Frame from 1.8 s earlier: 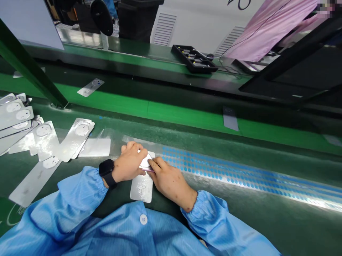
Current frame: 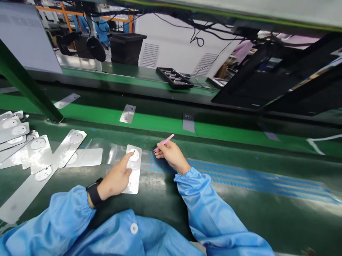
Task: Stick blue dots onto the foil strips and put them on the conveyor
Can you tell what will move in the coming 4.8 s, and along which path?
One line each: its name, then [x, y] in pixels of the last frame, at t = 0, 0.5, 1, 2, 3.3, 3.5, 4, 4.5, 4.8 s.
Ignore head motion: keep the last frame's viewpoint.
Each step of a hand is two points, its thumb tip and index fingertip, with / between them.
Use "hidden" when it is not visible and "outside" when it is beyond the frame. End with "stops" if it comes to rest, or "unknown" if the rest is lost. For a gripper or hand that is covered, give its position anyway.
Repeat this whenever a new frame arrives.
pink tweezers: [165, 142] [164, 143] [157, 150] [152, 152] [139, 174] [139, 174] [145, 166] [140, 128] [137, 112]
silver foil strip: [133, 169] [133, 176] [133, 182] [133, 182] [133, 181] [132, 181] [132, 181] [101, 112] [101, 112]
silver foil strip: [189, 123] [189, 123] [189, 123] [189, 123] [189, 123] [189, 123] [189, 123] [189, 123] [127, 114]
left hand: [128, 168]/[134, 153] [133, 172]/[135, 158] [137, 181]/[138, 164] [138, 182]/[137, 165] [138, 180]/[136, 164] [137, 179]/[135, 164] [137, 179]/[135, 162] [114, 145]/[113, 141] [119, 148]/[122, 144]
right hand: [156, 145]/[157, 148] [157, 146]/[157, 150] [147, 151]/[149, 156] [144, 154]/[144, 159] [140, 175]/[138, 168] [140, 175]/[138, 167] [142, 173]/[140, 160] unknown

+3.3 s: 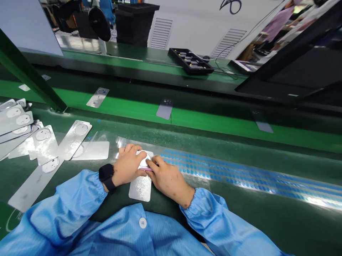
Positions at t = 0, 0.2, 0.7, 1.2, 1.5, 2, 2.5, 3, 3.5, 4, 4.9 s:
pink tweezers: [146, 169] [146, 169] [153, 161] [148, 120] [145, 102] [160, 128] [176, 144] [175, 142] [171, 148] [162, 147] [162, 147]
silver foil strip: [141, 178] [141, 179] [140, 180] [105, 102] stops
silver foil strip: [165, 109] [165, 109] [165, 109] [165, 109] [142, 107] [140, 145] [143, 182] stops
left hand: [145, 174]/[144, 159] [145, 174]/[143, 158] [144, 173]/[143, 156] [121, 139]/[120, 135] [125, 142]/[129, 138] [132, 138]/[123, 128] [143, 164]/[147, 153] [143, 176]/[149, 161] [143, 175]/[146, 163] [144, 175]/[146, 163] [143, 174]/[148, 166]
right hand: [147, 170]/[145, 162] [147, 170]/[145, 162] [150, 167]/[148, 154] unknown

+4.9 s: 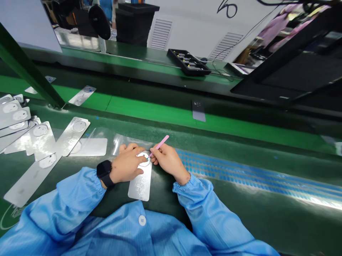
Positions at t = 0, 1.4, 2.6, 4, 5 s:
pink tweezers: [160, 145] [149, 168] [168, 97] [171, 143] [160, 144]
silver foil strip: [141, 178] [140, 178] [126, 101] stops
silver foil strip: [198, 110] [198, 110] hidden [139, 172] [141, 178]
left hand: [141, 171]/[146, 163] [144, 173]/[143, 157] [129, 140]/[128, 136] [139, 168]/[143, 150] [143, 175]/[145, 156]
right hand: [151, 148]/[152, 152] [148, 168]/[145, 162] [171, 102]/[171, 103] [160, 147]/[163, 151] [149, 148]/[151, 153]

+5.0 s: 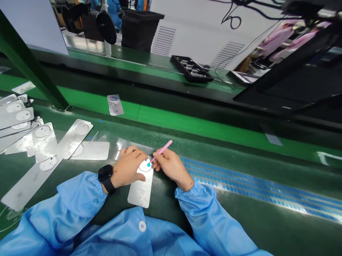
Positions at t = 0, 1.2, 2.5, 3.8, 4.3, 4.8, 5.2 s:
pink tweezers: [162, 150] [162, 151] [151, 169] [145, 97] [85, 118] [149, 103] [187, 147]
silver foil strip: [141, 183] [140, 184] [142, 183] [138, 111] [134, 92] stops
silver foil strip: [74, 139] [74, 139] [74, 139] [74, 139] [69, 137] [130, 157] [145, 180]
right hand: [151, 153]/[153, 158] [152, 153]/[153, 158] [156, 168]/[149, 166] [138, 102]/[142, 104] [83, 135]/[88, 125] [131, 118]/[133, 119] [178, 144]/[175, 149]

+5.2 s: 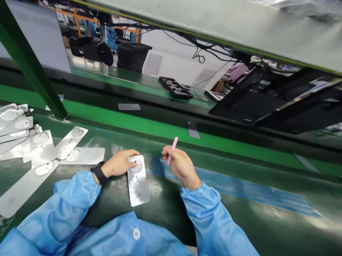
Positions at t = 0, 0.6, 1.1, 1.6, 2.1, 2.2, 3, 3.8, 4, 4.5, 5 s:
pink tweezers: [173, 151] [163, 158] [162, 159] [151, 153] [149, 154] [149, 154] [149, 154] [138, 178] [138, 178] [146, 151] [145, 115]
silver foil strip: [138, 181] [136, 181] [135, 183] [134, 184] [134, 184] [134, 184] [135, 183] [135, 183] [135, 183] [140, 175] [111, 106]
silver foil strip: [193, 129] [193, 129] [193, 129] [193, 129] [193, 129] [193, 129] [193, 129] [193, 129] [193, 129] [193, 129] [143, 116]
blue dot sticker: hidden hidden [152, 170] [140, 169] [140, 170] [140, 169] [141, 169] [139, 171] [139, 168] [138, 160] hidden
left hand: [136, 165]/[141, 158] [134, 181]/[141, 166] [133, 181]/[142, 167] [134, 182]/[138, 166] [133, 183]/[139, 167] [133, 182]/[139, 167] [134, 182]/[139, 173] [134, 180]/[136, 169] [134, 181]/[136, 168] [135, 168]/[135, 156] [120, 149]/[123, 148]
right hand: [165, 148]/[163, 153] [154, 159]/[157, 161] [153, 159]/[156, 162] [143, 155]/[146, 160] [142, 156]/[144, 161] [142, 157]/[144, 161] [141, 157]/[143, 160] [140, 179]/[137, 172] [139, 179]/[137, 172] [139, 158]/[137, 150] [140, 120]/[143, 119]

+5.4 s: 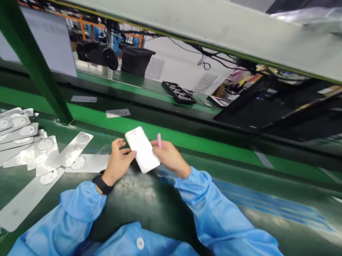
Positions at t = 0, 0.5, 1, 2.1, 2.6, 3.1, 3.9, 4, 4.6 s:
pink tweezers: [160, 142] [173, 153] [168, 161] [162, 164] stops
silver foil strip: [142, 149] [152, 172] [147, 185] [143, 192] stops
left hand: [134, 153]/[125, 141] [146, 165]/[148, 150] [140, 178]/[146, 164] [143, 184]/[144, 172] [143, 185]/[144, 174] [143, 185]/[143, 174] [143, 184]/[144, 174] [143, 185]/[144, 173] [141, 184]/[146, 181]
right hand: [153, 150]/[145, 148] [170, 151]/[168, 156] [160, 161]/[161, 165] [152, 163]/[154, 170] [153, 163]/[154, 169] stops

